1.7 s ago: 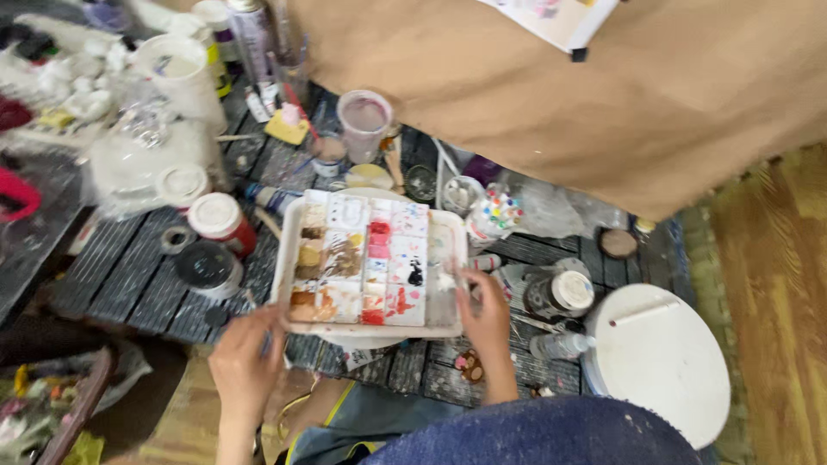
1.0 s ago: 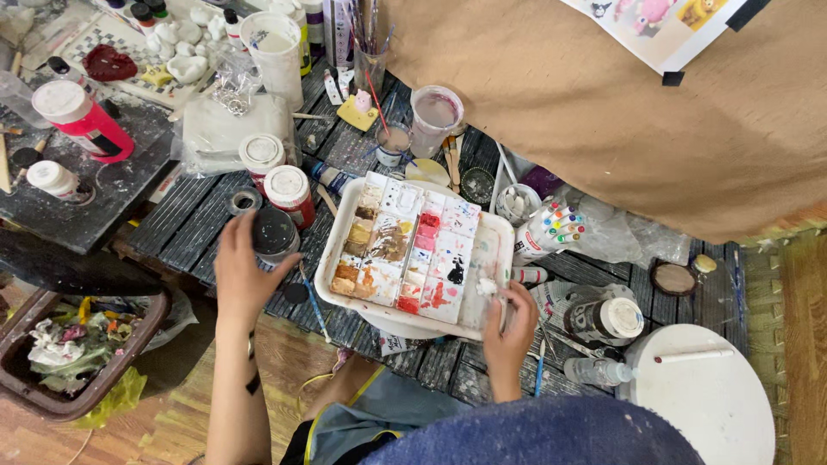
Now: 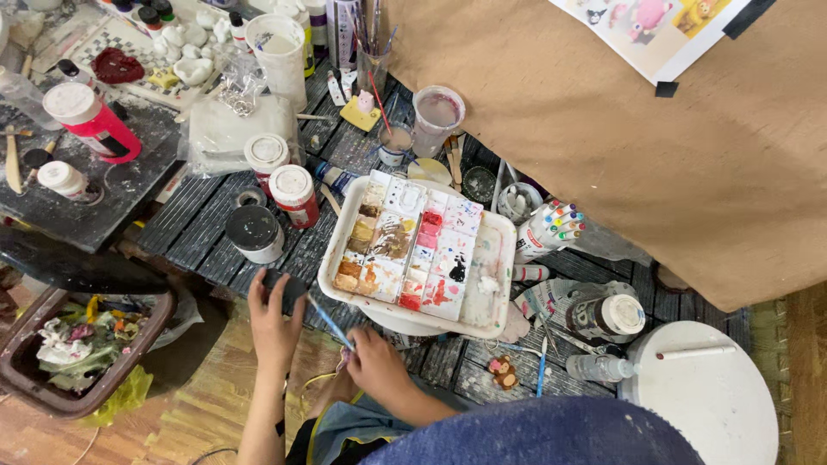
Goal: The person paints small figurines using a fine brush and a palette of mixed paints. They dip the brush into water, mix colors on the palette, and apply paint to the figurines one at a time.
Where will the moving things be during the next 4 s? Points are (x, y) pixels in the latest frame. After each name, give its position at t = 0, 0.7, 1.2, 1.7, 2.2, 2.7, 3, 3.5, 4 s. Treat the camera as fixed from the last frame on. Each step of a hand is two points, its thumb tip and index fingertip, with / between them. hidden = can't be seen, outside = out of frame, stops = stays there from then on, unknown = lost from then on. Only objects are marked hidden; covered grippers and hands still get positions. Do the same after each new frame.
white paint jar: (257, 235) (257, 235) (257, 235) (257, 235) (257, 235) (257, 235) (257, 235) (253, 239) (430, 332)
black jar lid: (251, 227) (251, 227) (251, 227) (251, 227) (251, 227) (251, 227) (251, 227) (250, 229) (458, 332)
blue-handled paintbrush: (331, 324) (482, 321) (487, 320) (497, 307) (515, 309) (486, 301) (425, 297) (478, 289) (513, 296)
small black-capped paint pot: (292, 292) (314, 228) stops
left hand: (301, 294)/(285, 275) (312, 251)/(322, 219) (367, 299)/(370, 289) (463, 337)/(463, 325) (467, 344)/(466, 333) (448, 330)/(451, 325) (419, 320)/(417, 306) (283, 246)/(234, 225) (416, 356)/(441, 314)
right hand: (352, 355)/(352, 340) (470, 366)/(461, 348) (468, 360)/(455, 347) (479, 337)/(466, 321) (500, 338)/(475, 306) (488, 335)/(466, 301) (424, 328)/(425, 299) (459, 307)/(455, 328) (450, 334)/(468, 298)

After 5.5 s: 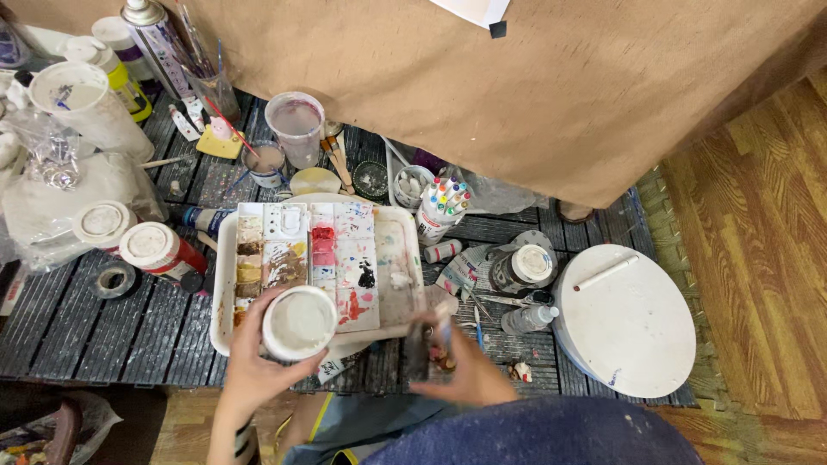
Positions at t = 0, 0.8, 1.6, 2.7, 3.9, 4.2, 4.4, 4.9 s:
white paint jar: (298, 324) (285, 320) (313, 318) (340, 291) (350, 298) stops
black jar lid: (417, 351) (372, 380) stops
blue-handled paintbrush: (439, 329) (420, 353) (467, 317) (435, 300) (381, 316) (388, 297) (390, 292) (382, 308)
left hand: (323, 357)/(289, 293) (316, 330)/(258, 292) (338, 335)/(295, 292) (352, 312)/(322, 260) (353, 320)/(339, 268) stops
right hand: (410, 389)/(421, 319) (400, 376)/(418, 353) (485, 323)/(466, 316) (480, 309)/(469, 306) (400, 321)/(396, 315) (413, 306)/(407, 299) (413, 303)/(407, 293) (409, 313)/(400, 305)

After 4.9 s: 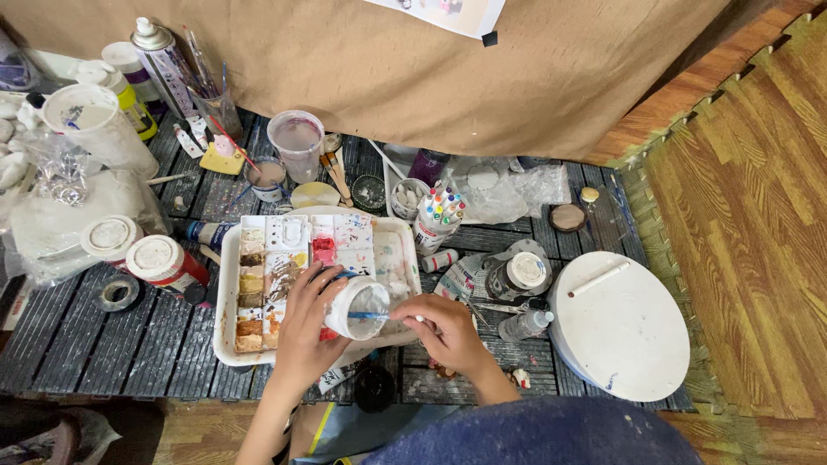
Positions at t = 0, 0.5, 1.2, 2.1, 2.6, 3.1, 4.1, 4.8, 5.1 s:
white paint jar: (355, 309) (331, 310) (240, 343) (271, 344) (318, 329) (344, 326) (336, 326) (230, 331) (234, 334)
blue-handled paintbrush: (381, 316) (405, 292) (373, 277) (437, 275) (394, 338) (376, 338) (373, 331) (387, 283) (375, 279)
left hand: (357, 330)/(345, 279) (335, 333)/(314, 287) (279, 341)/(206, 324) (301, 350)/(241, 322) (324, 353)/(300, 306) (345, 351)/(340, 301) (330, 352)/(329, 305) (267, 335)/(195, 318) (271, 336)/(197, 318)
right hand: (408, 320)/(399, 313) (456, 285)/(442, 285) (399, 288)/(401, 288) (462, 291)/(463, 295) (424, 348)/(432, 342) (385, 345)/(391, 338) (392, 324)/(395, 331) (419, 290)/(419, 297) (402, 288)/(403, 290)

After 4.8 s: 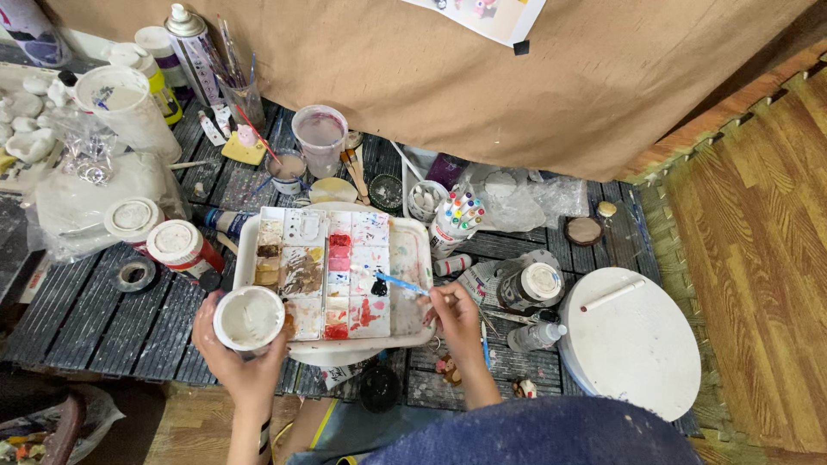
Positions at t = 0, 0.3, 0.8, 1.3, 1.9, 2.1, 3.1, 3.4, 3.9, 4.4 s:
white paint jar: (249, 320) (253, 323) (256, 324) (261, 324) (264, 325) (266, 324) (270, 326) (264, 326) (300, 323) (311, 326)
blue-handled paintbrush: (403, 284) (391, 279) (380, 277) (380, 276) (382, 277) (382, 277) (381, 277) (385, 274) (373, 319) (333, 340)
left hand: (283, 327)/(217, 304) (287, 328)/(219, 304) (288, 328)/(222, 306) (291, 331)/(228, 304) (292, 333)/(231, 305) (292, 333)/(232, 305) (296, 334)/(239, 303) (291, 335)/(236, 306) (318, 341)/(275, 300) (326, 343)/(290, 306)
right hand: (434, 294)/(434, 300) (418, 290)/(419, 293) (406, 288)/(409, 288) (402, 287)/(406, 287) (408, 290)/(411, 289) (409, 289)/(413, 288) (409, 290)/(410, 287) (415, 289)/(418, 288) (411, 328)/(409, 321) (353, 347)/(359, 339)

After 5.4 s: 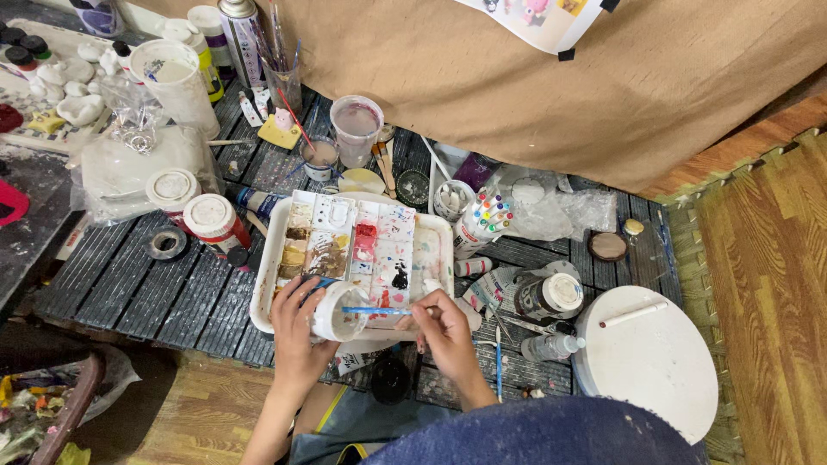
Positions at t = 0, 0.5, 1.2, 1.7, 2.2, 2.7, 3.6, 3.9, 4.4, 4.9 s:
white paint jar: (336, 310) (322, 305) (284, 308) (289, 308) (289, 308) (291, 308) (293, 309) (292, 309) (301, 309) (336, 308)
blue-handled paintbrush: (381, 310) (403, 300) (407, 269) (405, 267) (402, 269) (405, 268) (403, 269) (404, 268) (417, 274) (424, 301)
left hand: (342, 330)/(322, 291) (337, 321)/(297, 286) (309, 315)/(255, 288) (313, 318)/(260, 288) (315, 318)/(260, 288) (315, 318)/(261, 289) (315, 319)/(262, 289) (316, 319)/(263, 289) (322, 323)/(274, 287) (352, 330)/(317, 282)
right hand: (417, 308)/(415, 314) (448, 299)/(445, 307) (432, 283)/(435, 279) (431, 285)/(433, 278) (430, 287)/(431, 281) (431, 287)/(431, 282) (433, 287)/(430, 282) (438, 286)/(433, 280) (442, 295)/(438, 284) (464, 307)/(447, 305)

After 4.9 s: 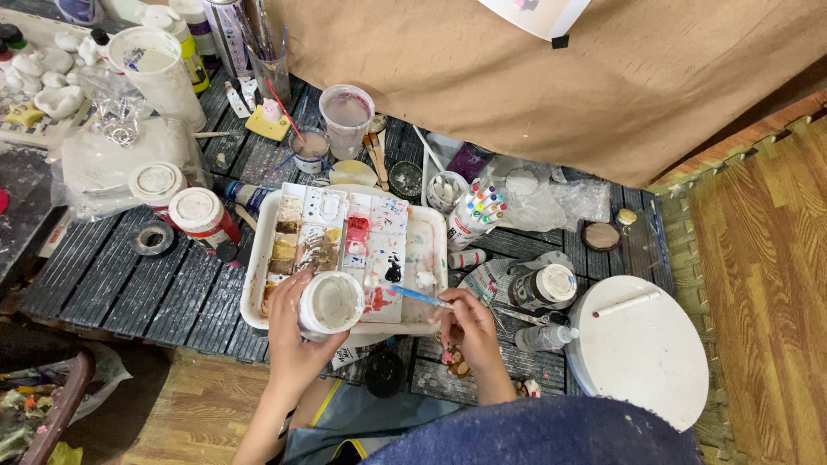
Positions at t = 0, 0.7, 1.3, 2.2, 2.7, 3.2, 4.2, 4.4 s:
white paint jar: (331, 304) (332, 300) (315, 301) (314, 302) (311, 300) (315, 304) (326, 302) (329, 301)
blue-handled paintbrush: (420, 296) (409, 296) (410, 251) (400, 258) (410, 249) (433, 271) (397, 307) (398, 308)
left hand: (347, 326)/(311, 278) (347, 325)/(311, 275) (331, 323)/(292, 276) (329, 325)/(290, 278) (328, 323)/(287, 276) (332, 325)/(292, 280) (344, 325)/(308, 278) (344, 324)/(309, 278)
right hand: (460, 301)/(442, 300) (450, 309)/(436, 300) (442, 270)/(435, 258) (439, 279)/(424, 264) (452, 271)/(436, 257) (474, 273)/(457, 272) (443, 322)/(429, 313) (447, 322)/(432, 317)

